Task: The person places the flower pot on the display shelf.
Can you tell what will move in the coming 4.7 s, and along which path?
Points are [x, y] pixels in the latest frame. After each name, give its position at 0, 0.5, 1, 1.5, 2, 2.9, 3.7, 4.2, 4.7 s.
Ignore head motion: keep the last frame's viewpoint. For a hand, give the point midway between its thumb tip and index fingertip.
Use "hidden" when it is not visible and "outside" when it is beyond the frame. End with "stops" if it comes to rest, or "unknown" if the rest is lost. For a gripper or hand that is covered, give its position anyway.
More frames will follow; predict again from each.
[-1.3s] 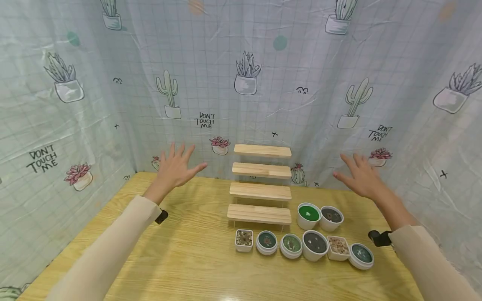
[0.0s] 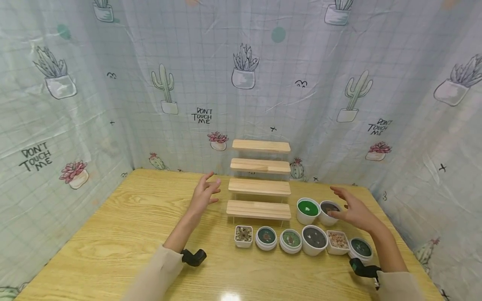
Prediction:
white pot with dark gray filling: [329, 213] [329, 213] [329, 213] [330, 212] [333, 210] [331, 198] [308, 171] [296, 159] [284, 148]
left hand: [215, 176] [222, 185] [230, 197] [234, 203] [234, 203] [234, 208] stops
right hand: [328, 200] [326, 203] [326, 207] [324, 209] [327, 206] [326, 193] [304, 167] [292, 154] [282, 142]

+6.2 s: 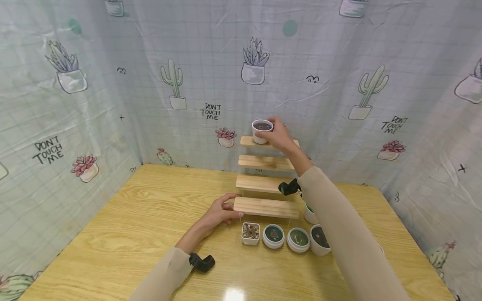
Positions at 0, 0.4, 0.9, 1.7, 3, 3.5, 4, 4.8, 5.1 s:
white pot with bright green filling: [310, 214] [310, 214] [310, 214] [310, 214] [310, 214] [310, 214] [310, 214] [323, 212] [323, 212]
right hand: [260, 126] [261, 128] [261, 128] [289, 131] [321, 189] [318, 199] [317, 203] [315, 209] [316, 209]

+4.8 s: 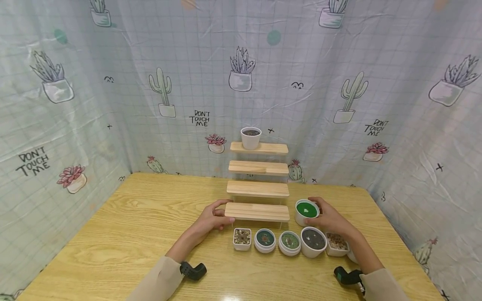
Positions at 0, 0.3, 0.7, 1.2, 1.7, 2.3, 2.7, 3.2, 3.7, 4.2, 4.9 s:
white pot with bright green filling: [307, 212] [307, 212] [307, 211] [308, 208] [308, 205] [309, 201] [309, 198] [305, 189] [300, 175] [292, 161] [282, 141]
right hand: [305, 210] [305, 211] [305, 210] [306, 206] [306, 202] [307, 197] [307, 195] [303, 186] [299, 173] [290, 158] [282, 137]

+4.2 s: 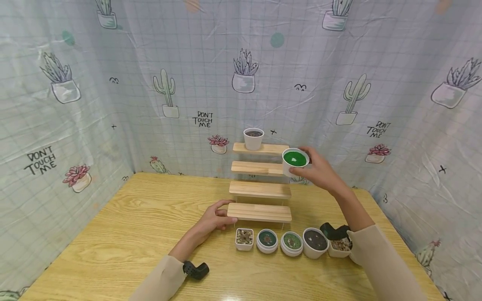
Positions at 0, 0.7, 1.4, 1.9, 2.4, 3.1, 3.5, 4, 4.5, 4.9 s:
white pot with bright green filling: [295, 162] [285, 143] [282, 138] [280, 137] stops
right hand: [293, 159] [284, 138] [282, 133] [281, 132] [275, 134] [278, 134] [280, 134] [279, 135] [282, 137] [286, 138]

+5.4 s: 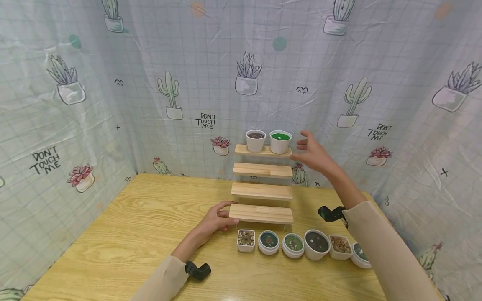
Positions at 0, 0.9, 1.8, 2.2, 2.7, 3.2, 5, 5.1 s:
right hand: [294, 143] [305, 168] [339, 197] [349, 209] [354, 221] [359, 234] [364, 252] unknown

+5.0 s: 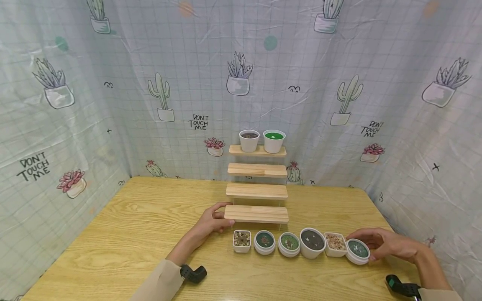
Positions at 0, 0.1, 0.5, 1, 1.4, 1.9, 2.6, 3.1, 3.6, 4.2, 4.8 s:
shallow white pot with teal filling: [358, 251] [358, 251] [359, 250] [360, 244] [358, 232] [345, 218] [325, 200] [304, 184] [287, 173] [273, 166] [263, 163]

